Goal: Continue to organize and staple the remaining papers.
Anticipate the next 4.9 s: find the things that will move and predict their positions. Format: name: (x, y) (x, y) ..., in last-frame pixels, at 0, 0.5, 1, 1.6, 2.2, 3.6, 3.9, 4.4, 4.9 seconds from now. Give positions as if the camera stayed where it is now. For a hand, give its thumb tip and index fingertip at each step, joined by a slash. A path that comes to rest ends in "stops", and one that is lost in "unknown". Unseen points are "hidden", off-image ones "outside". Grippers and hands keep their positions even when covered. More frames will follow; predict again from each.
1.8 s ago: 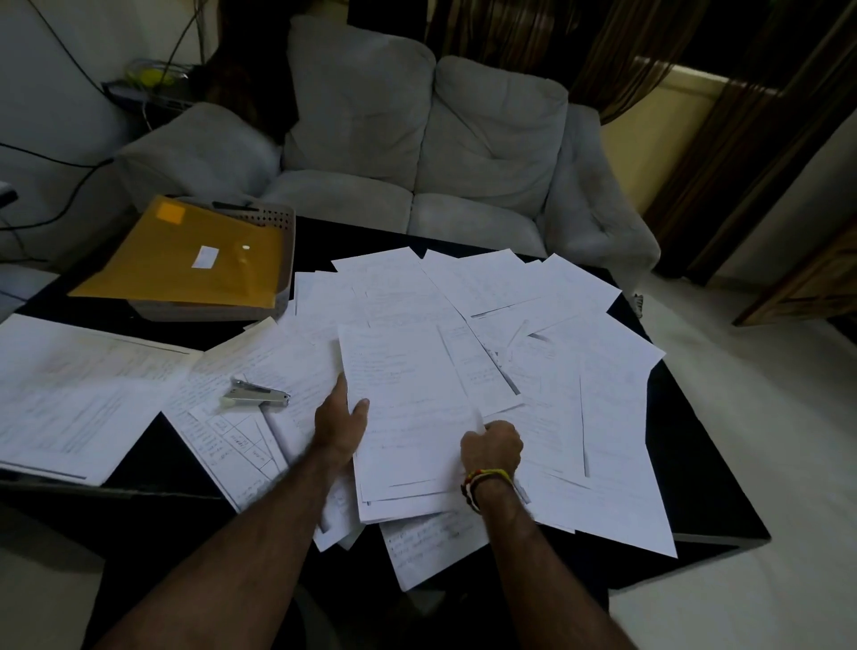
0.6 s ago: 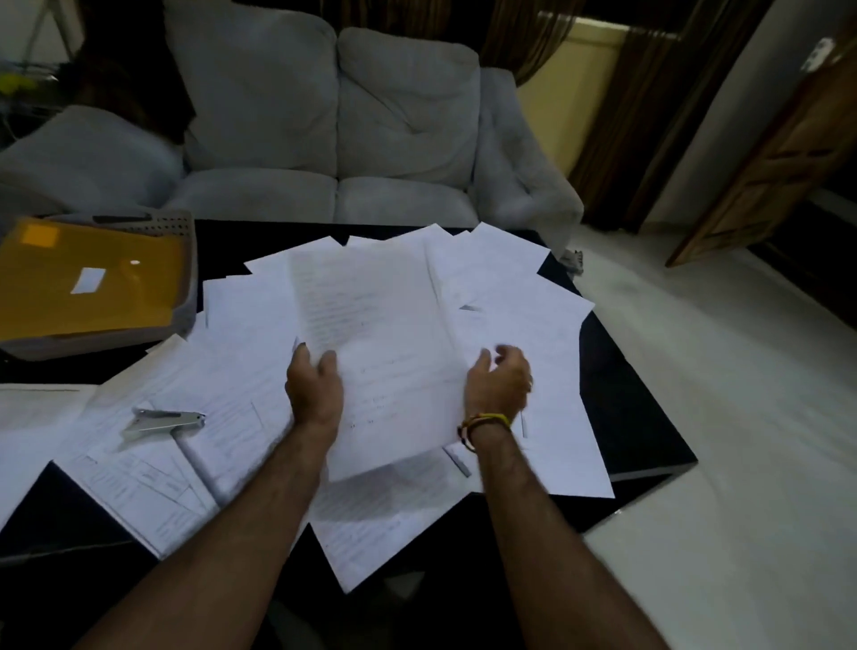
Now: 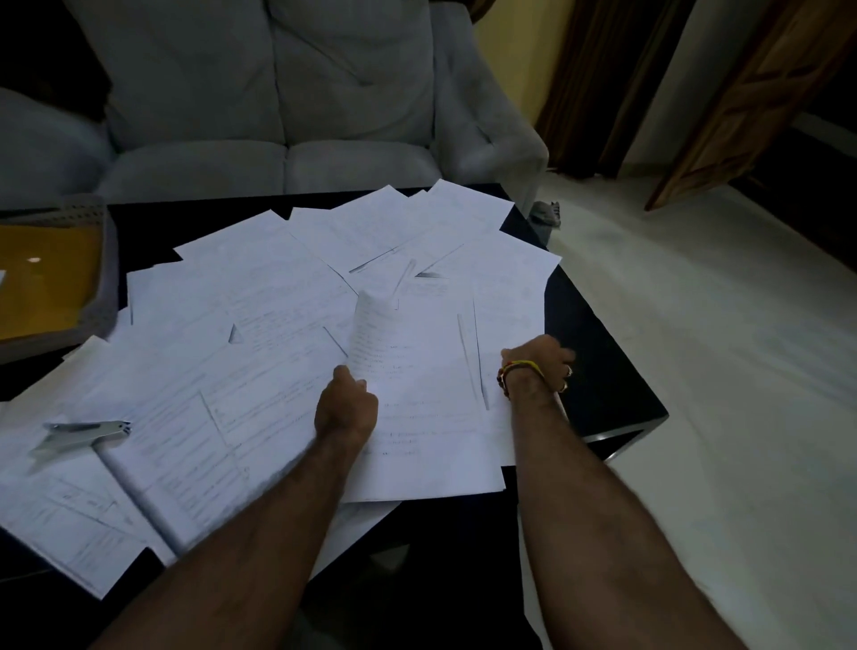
stack of handwritten papers: (418, 399) (416, 400) (413, 398) (409, 401) (370, 386) (286, 402) (291, 400) (287, 400) (299, 435)
white paper sheet: (493, 313) (485, 304) (504, 316) (460, 294) (433, 192) (281, 383) (286, 380) (278, 386) hidden
white paper sheet: hidden hidden hidden hidden hidden (240, 267) (249, 268) (301, 279) (240, 294)
left hand: (359, 385)/(350, 382) (358, 380)/(346, 377) (358, 382)/(344, 376) (357, 378)/(344, 373) (311, 375)/(306, 374) (223, 406)/(197, 392) (228, 403)/(191, 382) (228, 403)/(193, 380) (216, 401)/(196, 385)

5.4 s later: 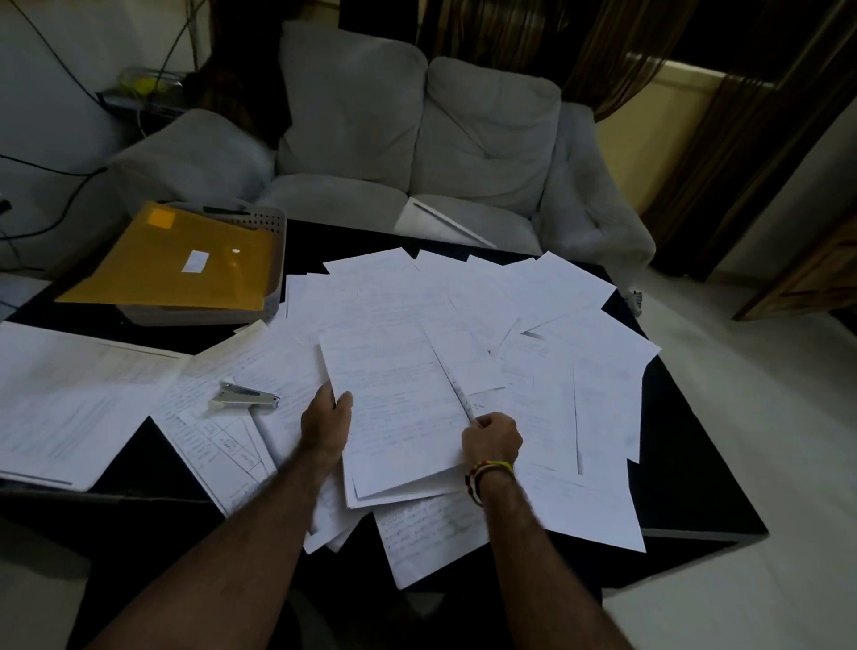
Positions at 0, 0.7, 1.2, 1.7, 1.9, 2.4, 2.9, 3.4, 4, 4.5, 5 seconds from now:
stack of handwritten papers: (402, 426) (434, 305) (426, 336) (427, 333) (436, 328) (490, 446) (488, 452) (473, 445) (425, 449) (421, 436) (418, 429)
white paper sheet: (542, 409) (542, 409) (542, 409) (542, 409) (542, 409) (562, 402) (559, 387) (598, 331) (429, 419) (421, 423) (417, 424)
left hand: (349, 398)/(344, 387) (381, 318)/(356, 288) (380, 267)/(351, 222) (397, 329)/(380, 325) (400, 325)/(379, 319) (450, 403)/(438, 401) (449, 405)/(433, 399) (436, 401)/(424, 396) (364, 369)/(365, 398) (380, 404)/(362, 380) (376, 403)/(345, 363)
right hand: (474, 432)/(470, 427) (485, 319)/(493, 329) (475, 273)/(506, 239) (473, 334)/(474, 338) (479, 334)/(479, 340) (583, 420)/(602, 432) (585, 426)/(589, 425) (675, 350)/(669, 351) (493, 437)/(490, 442) (490, 403)/(501, 405) (474, 367)/(494, 365)

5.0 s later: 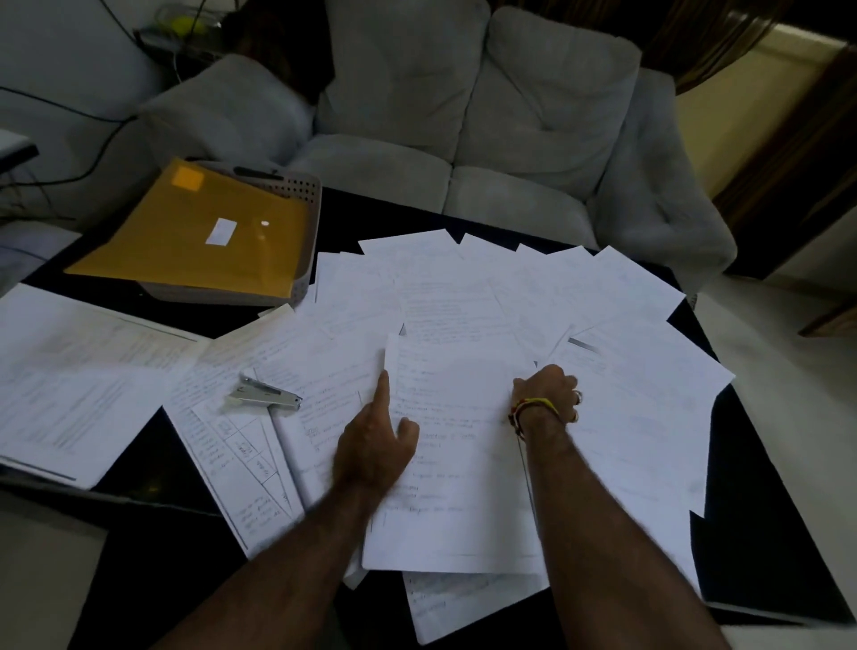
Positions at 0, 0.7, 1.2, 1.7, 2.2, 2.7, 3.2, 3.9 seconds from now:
stack of handwritten papers: (455, 453) (455, 457) (448, 482) (453, 462) (491, 365) (487, 384) (491, 358) (476, 348)
white paper sheet: (469, 319) (484, 304) (499, 382) (461, 432) hidden hidden hidden hidden
left hand: (410, 417)/(378, 367) (411, 417)/(379, 367) (399, 415)/(380, 379) (408, 410)/(396, 391) (438, 343)/(416, 279) (444, 273)/(440, 232) (431, 277)/(398, 225) (420, 267)/(402, 269)
right hand: (521, 381)/(545, 380) (568, 338)/(564, 342) (588, 439)/(580, 437) (530, 464)/(551, 462) (556, 368)/(560, 371) (573, 292)/(598, 264) (549, 329)/(558, 335) (525, 336)/(526, 346)

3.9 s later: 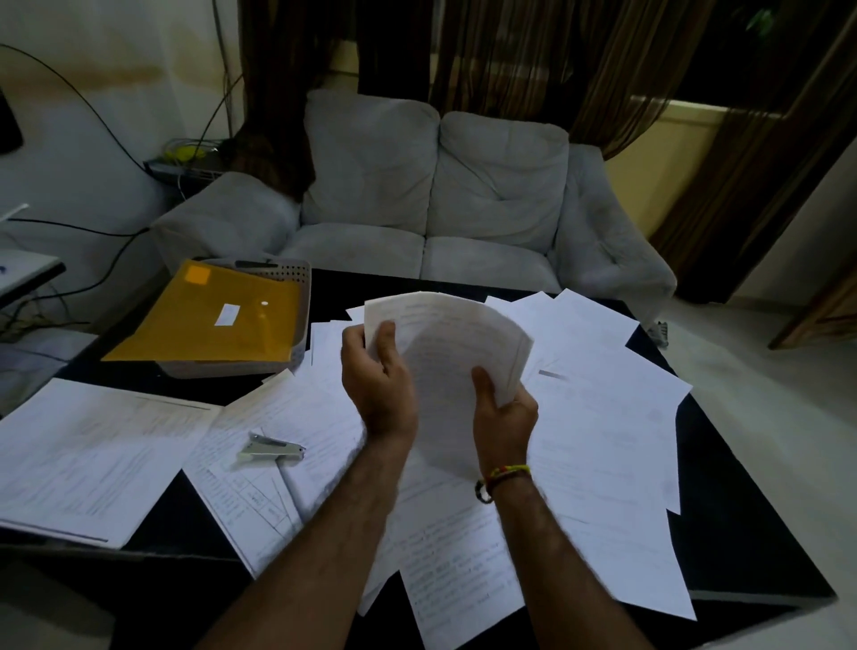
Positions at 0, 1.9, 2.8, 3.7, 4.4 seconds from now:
stack of handwritten papers: (442, 375) (411, 508) (429, 509) (428, 515) (415, 518)
silver stapler: (273, 448) (329, 355) (349, 409) (352, 406) (381, 377)
left hand: (389, 316)/(377, 320) (334, 414)/(335, 409) (345, 416)/(339, 417) (342, 414)/(339, 414) (341, 417)/(336, 398)
right hand: (481, 362)/(484, 371) (329, 372)/(329, 356) (343, 426)/(342, 403) (344, 412)/(347, 408) (365, 372)/(379, 360)

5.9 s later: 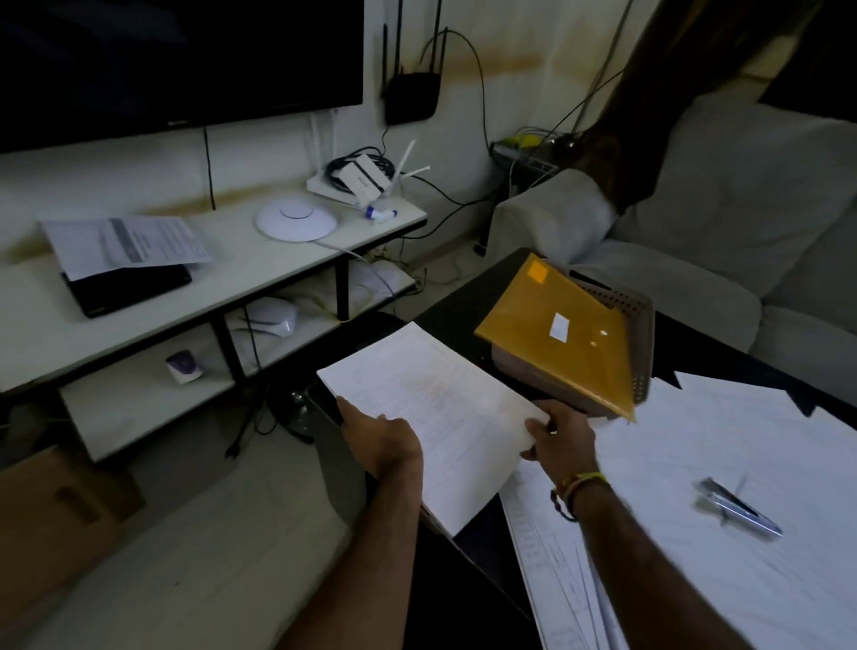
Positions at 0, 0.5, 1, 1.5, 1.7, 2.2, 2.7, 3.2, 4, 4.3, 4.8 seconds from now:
stack of handwritten papers: (435, 415) (433, 410) (417, 402) stops
left hand: (381, 420)/(334, 398) (391, 420)/(363, 388) (476, 420)/(464, 392) (735, 592)/(732, 569) (748, 602)/(736, 568) (792, 614)/(729, 553) (856, 643)/(833, 616) (821, 639)/(806, 619) outside outside (766, 638)/(747, 609)
right hand: (532, 423)/(531, 412) (504, 431)/(533, 402) (575, 450)/(588, 438) outside outside outside outside outside outside outside outside

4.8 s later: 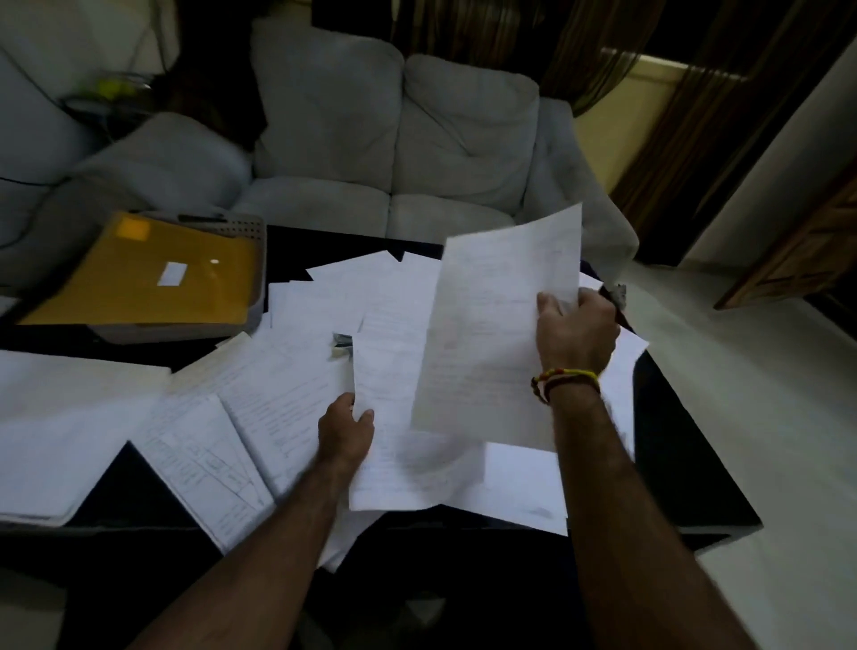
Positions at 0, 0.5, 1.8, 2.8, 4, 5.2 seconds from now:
handwritten sheets with dark margin: (402, 436) (392, 446) (396, 421) (398, 482) (402, 302) (399, 316)
white paper sheet: (502, 328) (397, 437) (403, 435) hidden hidden hidden
white sheet with printed logo: (434, 343) (434, 343) (423, 328) (413, 369) hidden hidden
left hand: (370, 412)/(363, 403) (342, 397)/(344, 420) (349, 390)/(338, 403) (334, 392)/(338, 400) (332, 297)/(327, 299) (358, 305)/(349, 313)
right hand: (550, 288)/(562, 293) (431, 399)/(454, 406) (458, 354)/(450, 344) (469, 334)/(471, 342) (472, 305)/(480, 305) (418, 317)/(435, 330)

